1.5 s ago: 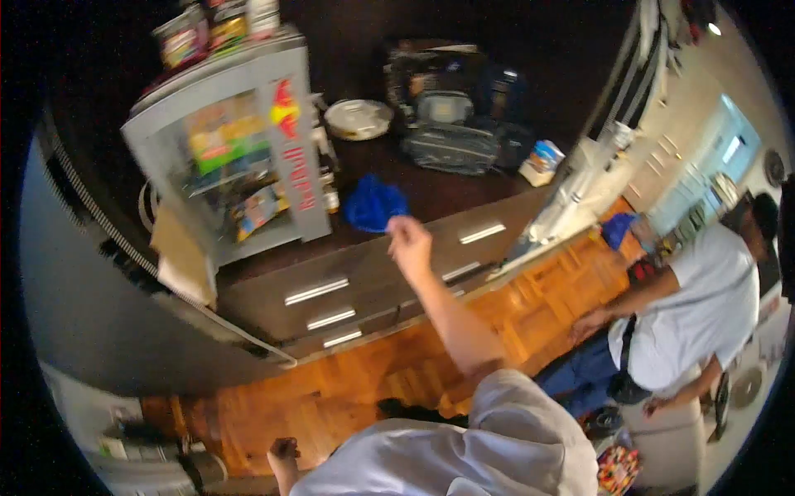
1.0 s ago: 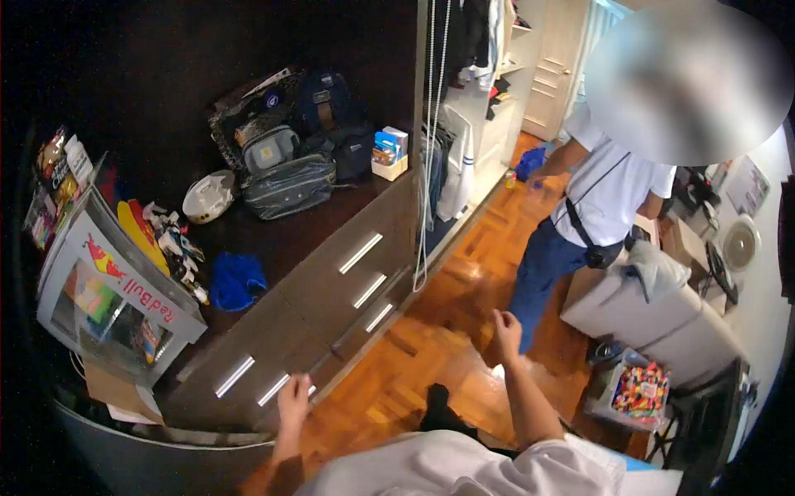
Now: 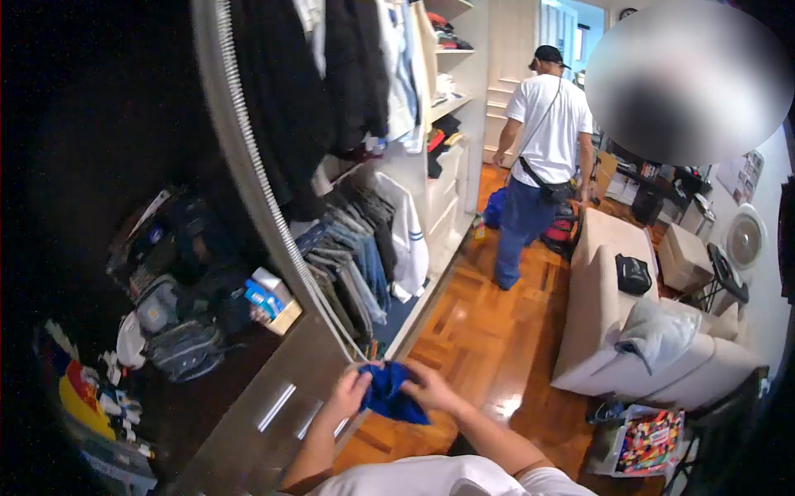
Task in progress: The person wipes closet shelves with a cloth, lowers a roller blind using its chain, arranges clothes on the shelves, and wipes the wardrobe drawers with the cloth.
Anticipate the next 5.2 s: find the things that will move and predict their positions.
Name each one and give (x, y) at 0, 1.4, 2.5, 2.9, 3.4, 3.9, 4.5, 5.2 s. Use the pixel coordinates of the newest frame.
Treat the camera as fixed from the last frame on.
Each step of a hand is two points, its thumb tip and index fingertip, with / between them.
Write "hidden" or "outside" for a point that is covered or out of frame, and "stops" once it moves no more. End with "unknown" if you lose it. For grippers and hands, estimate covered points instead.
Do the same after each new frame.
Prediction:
blue cleaning cloth: (391, 391) (515, 167) (481, 113) (449, 106) (436, 103) stops
left hand: (367, 373)/(375, 366) (493, 157)/(491, 158) (434, 109)/(428, 102) (421, 121)/(410, 118) (426, 107)/(416, 103) (428, 108)/(419, 102) (435, 107)/(424, 101) (423, 117)/(413, 113)
right hand: (399, 386)/(399, 362) (522, 161)/(526, 155) (481, 109)/(479, 106) (455, 111)/(448, 103) (436, 101)/(430, 96) (432, 112)/(424, 108) (423, 113)/(419, 115) (439, 101)/(433, 103)

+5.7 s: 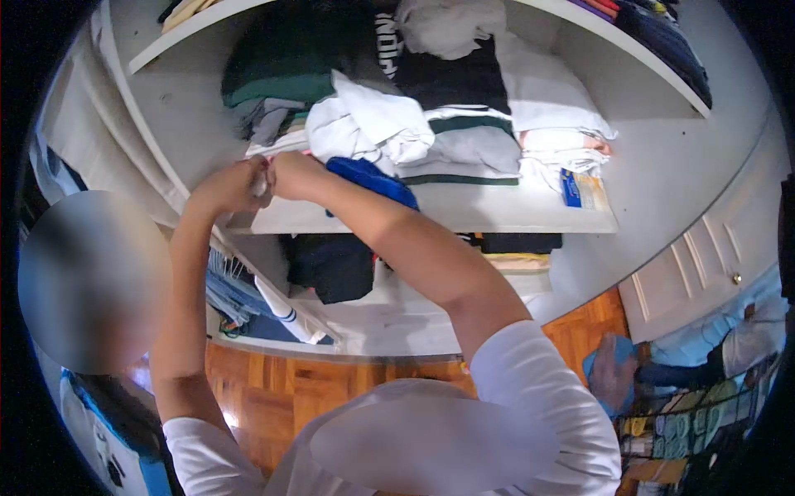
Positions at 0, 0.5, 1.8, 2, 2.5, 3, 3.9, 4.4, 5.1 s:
blue cleaning cloth: (373, 184) (373, 184) (373, 184) (373, 184) (373, 184) (373, 184) (373, 184) (373, 184) (322, 189)
small white oval case: (260, 185) (242, 172) (262, 194) (268, 188) (254, 196) (252, 201) (251, 199) (251, 191) (251, 191)
left hand: (265, 204)/(265, 169) (231, 202)/(232, 169) (251, 218)/(240, 193) (262, 208)/(240, 173) (259, 211)/(216, 182) (258, 208)/(208, 185) (253, 211)/(210, 193) (259, 198)/(215, 179) (287, 184)/(306, 156)
right hand: (275, 185)/(276, 183) (260, 193)/(255, 190) (256, 182)/(263, 172) (253, 180)/(252, 167) (246, 174)/(243, 163) (244, 198)/(240, 185) (251, 158)/(250, 154) (247, 175)/(246, 172) (320, 232)/(317, 207)

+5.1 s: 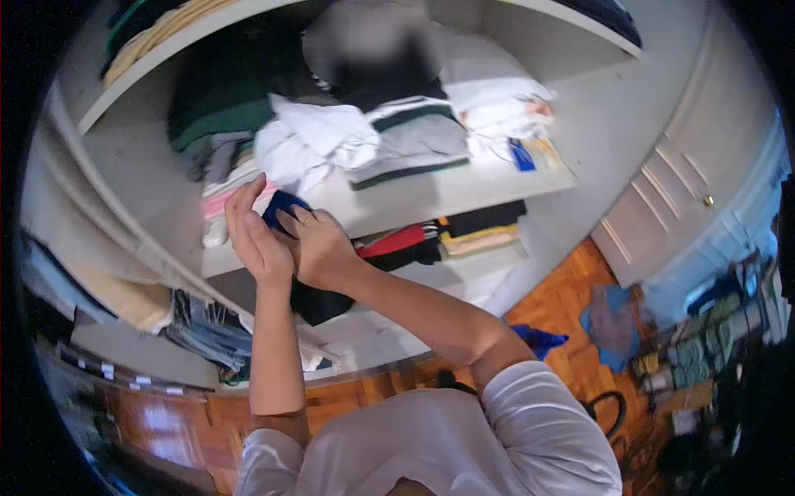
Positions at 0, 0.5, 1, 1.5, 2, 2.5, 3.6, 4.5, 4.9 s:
blue cleaning cloth: (283, 211) (546, 222) (594, 188) (529, 204) (571, 268) (565, 263) (569, 192) (514, 258) (458, 264)
blue, white and yellow dried mango packet: (533, 155) (533, 155) (548, 124) (492, 124) (502, 116) (349, 208) (325, 207) stops
stack of folded white shirts: (497, 97) (497, 97) (497, 97) (497, 97) (497, 97) (497, 97) (510, 102) (510, 119) (510, 113)
left hand: (250, 210)/(262, 180) (464, 184)/(474, 172) (542, 102)/(536, 95) (500, 102)/(494, 100) (493, 94)/(496, 80) (333, 179)/(321, 159) (522, 102)/(529, 84) (493, 137)/(507, 106) (492, 134)/(505, 106)
right hand: (291, 253)/(283, 229) (573, 211)/(563, 209) (590, 207)/(599, 186) (530, 204)/(530, 198) (568, 242)/(567, 242) (562, 228)/(563, 233) (548, 167)/(546, 159) (503, 243)/(506, 239) (461, 284)/(457, 260)

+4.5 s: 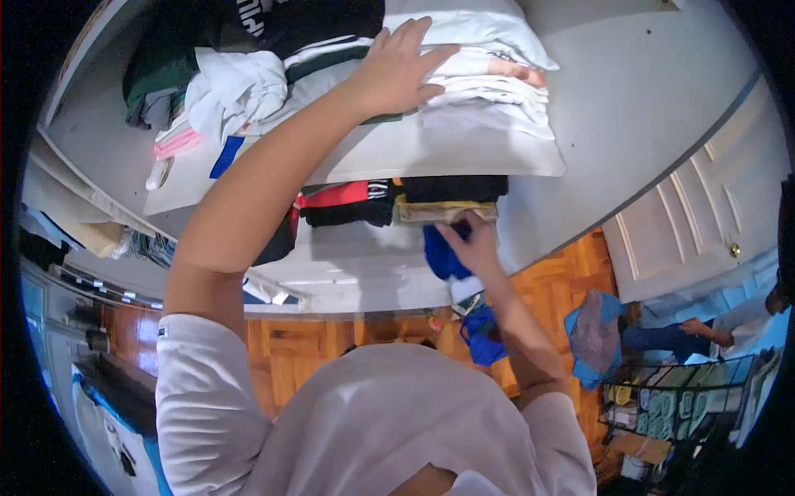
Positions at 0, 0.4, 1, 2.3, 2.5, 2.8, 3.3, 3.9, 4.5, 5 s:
blue cleaning cloth: (446, 249) (393, 236) (373, 247) (433, 289) (403, 311) hidden hidden hidden hidden hidden
stack of folded white shirts: (478, 68) (483, 60) (477, 66) (484, 68) (474, 71) (477, 52) (470, 34) (454, 30) stops
left hand: (438, 88)/(460, 47) (437, 83)/(459, 47) (464, 87)/(479, 49) (466, 93)/(472, 47) (457, 92)/(467, 49) (457, 93)/(468, 51) (462, 78)/(470, 41) (430, 27)/(443, 6) (424, 89)/(434, 44) (417, 57)/(411, 45)
right hand: (439, 226)/(449, 222) (395, 258)/(397, 231) (393, 262)/(378, 247) (427, 259)/(434, 260) (393, 291)/(403, 281) (387, 342)/(393, 341) (417, 310)/(416, 315) (481, 37)/outside (494, 34)/(492, 16) (487, 59)/(492, 15)

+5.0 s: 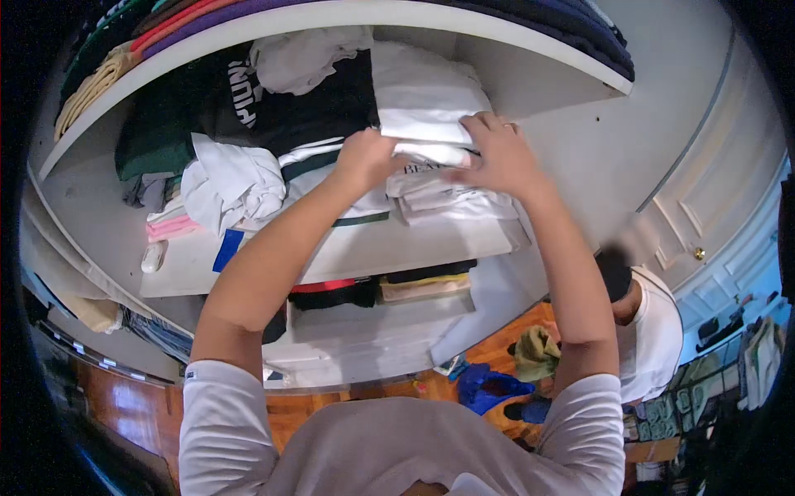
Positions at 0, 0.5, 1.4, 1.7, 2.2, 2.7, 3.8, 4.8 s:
left hand: (401, 161)/(394, 148) (410, 157)/(401, 140) (427, 176)/(420, 167) (439, 214)/(439, 199) (416, 201)/(406, 201) (441, 194)/(438, 186) (460, 228)/(464, 203) (450, 134)/(441, 118)
right hand: (461, 162)/(466, 121) (451, 162)/(460, 112) (464, 177)/(460, 131) (465, 164)/(458, 126) (471, 175)/(466, 140) (465, 170)/(463, 128) (468, 196)/(466, 152) (463, 117)/(476, 78)

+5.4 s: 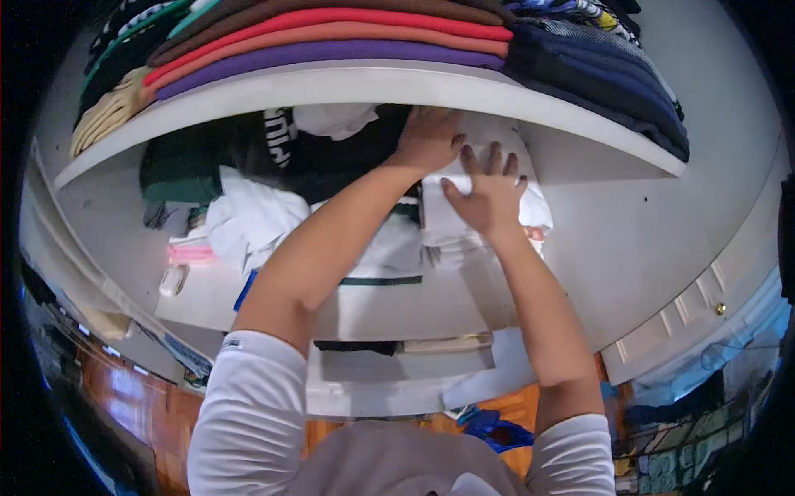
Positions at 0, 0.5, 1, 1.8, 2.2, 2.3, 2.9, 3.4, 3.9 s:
blue, white and yellow dried mango packet: (246, 290) (246, 290) (246, 290) (246, 290) (246, 290) (246, 290) (274, 315) (436, 281) (570, 274)
left hand: (462, 136)/(456, 107) (341, 111)/(319, 80) (320, 112)/(301, 70) (234, 249)/(236, 208) (183, 184)/(176, 139) (192, 183)/(187, 137) (264, 339)/(268, 306) (420, 285)/(417, 275) (560, 281)/(563, 271)
right hand: (447, 187)/(470, 148) (399, 173)/(434, 118) (401, 188)/(427, 134) (302, 220)/(300, 176) (263, 230)/(238, 200) (260, 223)/(238, 191) (304, 342)/(292, 320) (462, 308)/(464, 301) (550, 304)/(560, 298)

